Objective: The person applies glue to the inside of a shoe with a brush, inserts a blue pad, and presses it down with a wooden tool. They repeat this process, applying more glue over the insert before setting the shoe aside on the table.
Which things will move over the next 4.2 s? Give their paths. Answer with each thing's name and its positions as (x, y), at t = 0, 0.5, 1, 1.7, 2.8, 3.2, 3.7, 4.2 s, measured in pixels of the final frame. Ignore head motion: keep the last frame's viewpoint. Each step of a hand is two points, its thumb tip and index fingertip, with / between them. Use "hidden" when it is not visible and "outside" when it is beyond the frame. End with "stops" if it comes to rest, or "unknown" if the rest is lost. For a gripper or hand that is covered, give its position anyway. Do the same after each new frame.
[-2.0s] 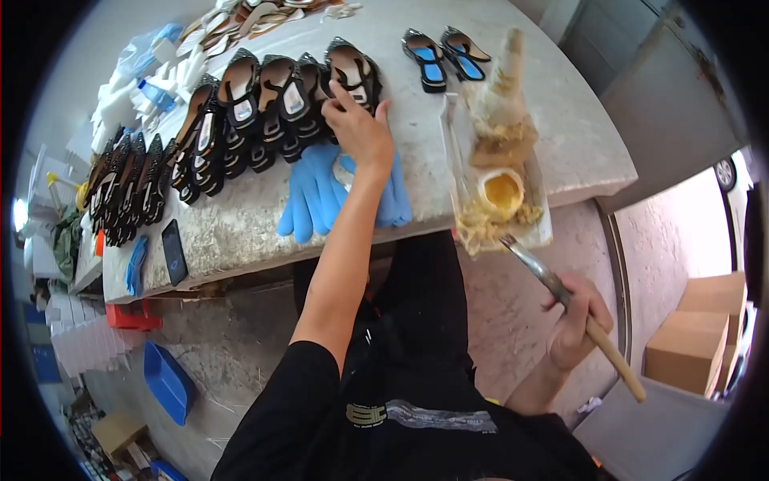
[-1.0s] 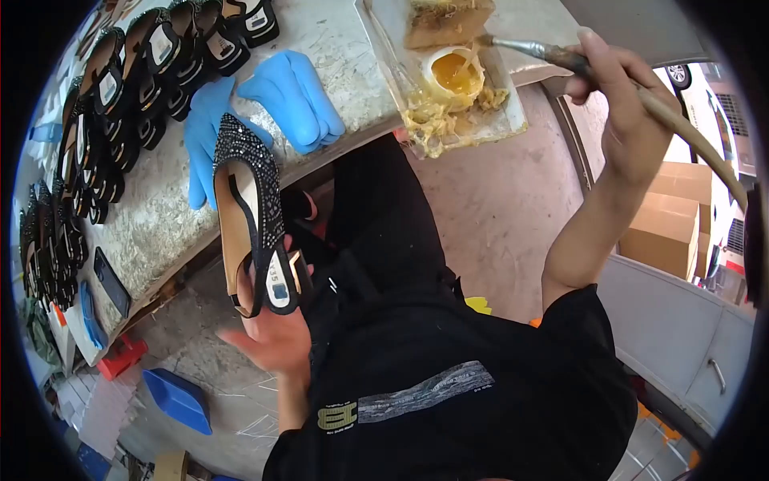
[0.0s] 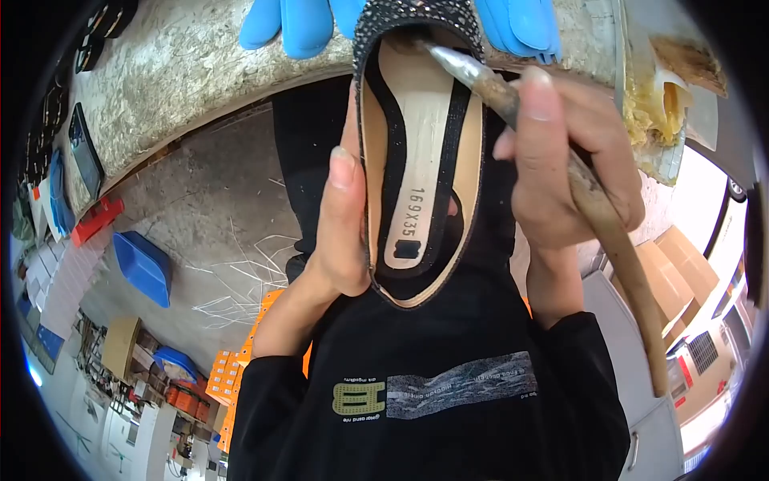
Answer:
wooden-handled glue brush: (565, 162) (594, 165) (580, 227) (516, 350) (519, 244) (533, 240) (600, 81) (465, 55)
black studded slingback shoe: (418, 132) (416, 139) (404, 154) (417, 157) (408, 125) (416, 133) (389, 153) (382, 144)
left hand: (334, 146)/(396, 85) (331, 133)/(416, 98) (301, 113)/(366, 87) (357, 124)/(408, 118) (355, 149)/(379, 71) (359, 151)/(379, 66) (318, 116)/(381, 83) (312, 103)/(371, 78)
right hand: (532, 86)/(531, 103) (524, 85)/(531, 102) (535, 162)/(532, 184) (457, 305)/(459, 318) (470, 189)/(494, 165) (486, 151)/(488, 143) (606, 56)/(597, 67) outside/(556, 31)

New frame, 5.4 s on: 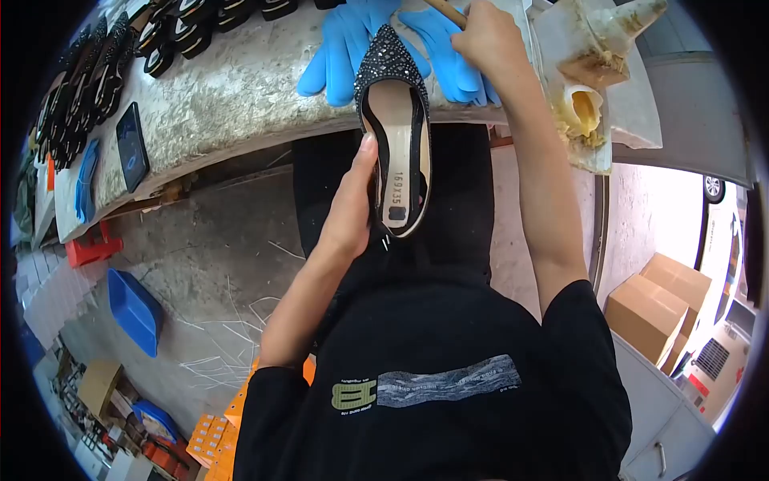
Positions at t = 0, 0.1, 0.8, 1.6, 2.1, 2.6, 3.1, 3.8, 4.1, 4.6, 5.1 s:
wooden-handled glue brush: (471, 24) (472, 25) (446, 126) (389, 172) (681, 188) (677, 185) (525, 146) (505, 162) (487, 176) (506, 112) (666, 138)
black studded slingback shoe: (394, 130) (392, 129) (394, 143) (396, 143) (389, 132) (354, 136) (400, 148) (410, 157) (411, 153) (404, 148) hidden
blue insole pad: (454, 58) (454, 58) (397, 159) (391, 153) (394, 158) (379, 157) (404, 158) (399, 166) (402, 162) (396, 163) (531, 39)
left hand: (363, 139)/(402, 141) (360, 140)/(398, 143) (361, 186)/(387, 184) (394, 214)/(393, 188) (357, 180)/(402, 172) (329, 143)/(416, 151) (375, 141)/(387, 113) (381, 136)/(399, 116) (382, 134)/(395, 106) (374, 129)/(396, 113) (671, 119)/(640, 23)
right hand: (460, 28)/(469, 29) (460, 29)/(469, 29) (404, 142)/(410, 134) (415, 152)/(404, 127) (689, 165)/(646, 137) (674, 169)/(663, 158) (507, 114)/(503, 112) (493, 146)/(485, 143) (487, 128)/(476, 125) (495, 115)/(500, 105) (644, 133)/(681, 96)

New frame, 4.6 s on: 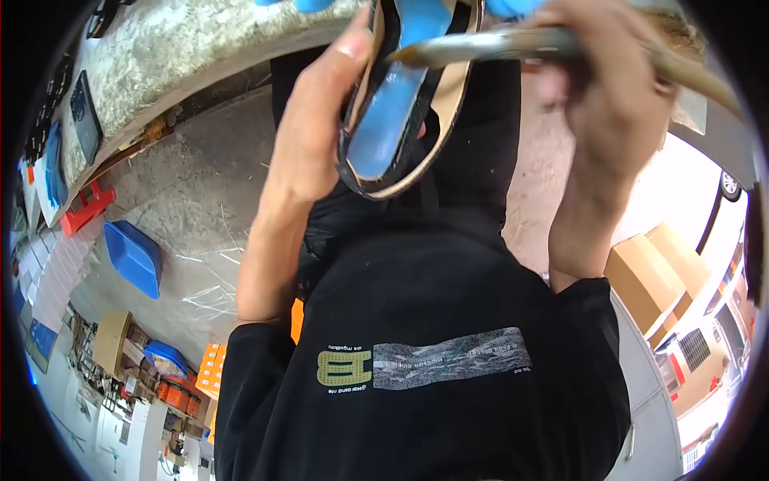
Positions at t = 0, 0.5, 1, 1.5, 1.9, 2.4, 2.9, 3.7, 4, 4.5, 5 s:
wooden-handled glue brush: (577, 46) hidden hidden hidden (711, 296) (728, 174) hidden (592, 93) (604, 87) (587, 137) (542, 243)
black studded slingback shoe: hidden hidden hidden hidden hidden (475, 57) (407, 65) (438, 82) (433, 79) (425, 95) (437, 103)
blue insole pad: (396, 90) outside hidden hidden hidden hidden hidden hidden hidden hidden hidden

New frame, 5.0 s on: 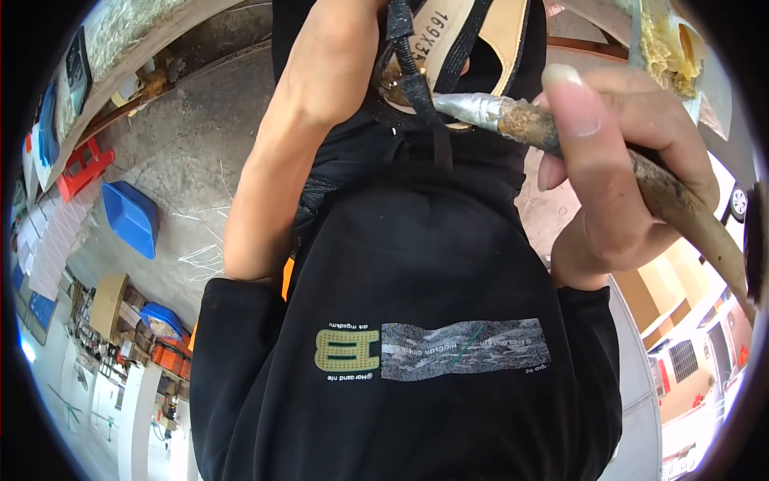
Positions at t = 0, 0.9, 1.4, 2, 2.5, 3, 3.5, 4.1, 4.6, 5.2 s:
wooden-handled glue brush: (613, 162) (705, 84) (581, 48) hidden outside hidden hidden outside outside outside
black studded slingback shoe: (457, 30) outside outside outside outside outside outside outside outside outside
blue insole pad: hidden hidden hidden hidden hidden hidden hidden (462, 20) outside outside
left hand: outside outside outside outside outside outside outside outside/(438, 3) (435, 81)/(452, 40) (444, 81)/(458, 28)
right hand: (561, 87)/(566, 110) (656, 204)/(662, 63) outside unknown

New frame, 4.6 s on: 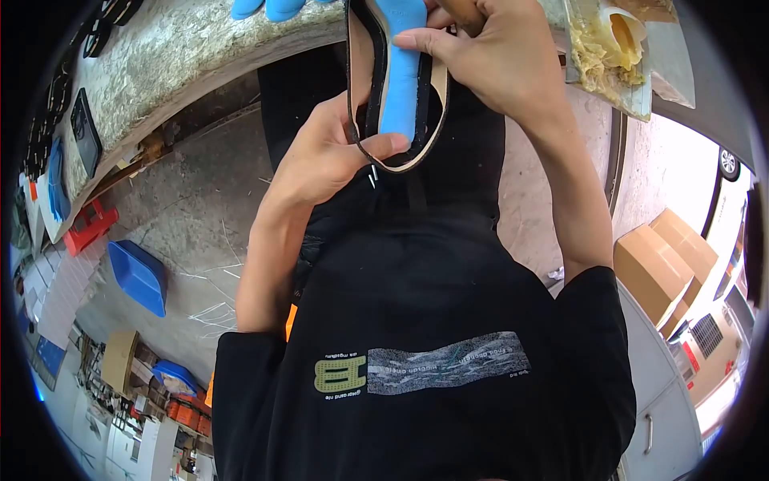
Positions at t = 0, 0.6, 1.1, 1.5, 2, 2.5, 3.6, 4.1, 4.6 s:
wooden-handled glue brush: (466, 14) (375, 67) (736, 212) (737, 172) (529, 70) (498, 52) (518, 60) (724, 178) (678, 256)
black studded slingback shoe: (396, 54) (396, 42) (397, 26) (398, 29) (392, 46) (389, 45) (389, 62) outside hidden
blue insole pad: (402, 66) (399, 71) (397, 66) (394, 70) (388, 74) (378, 74) (384, 75) (384, 50) hidden
left hand: (395, 146)/(406, 105) (401, 147)/(408, 95) (327, 58)/(417, 69) (312, 46)/(432, 59) (326, 47)/(395, 44) (317, 55)/(373, 29) (325, 50)/(386, 45) (325, 15)/outside unknown
right hand: (428, 39)/(433, 38) (426, 59)/(405, 29) (722, 132)/(706, 123) unknown

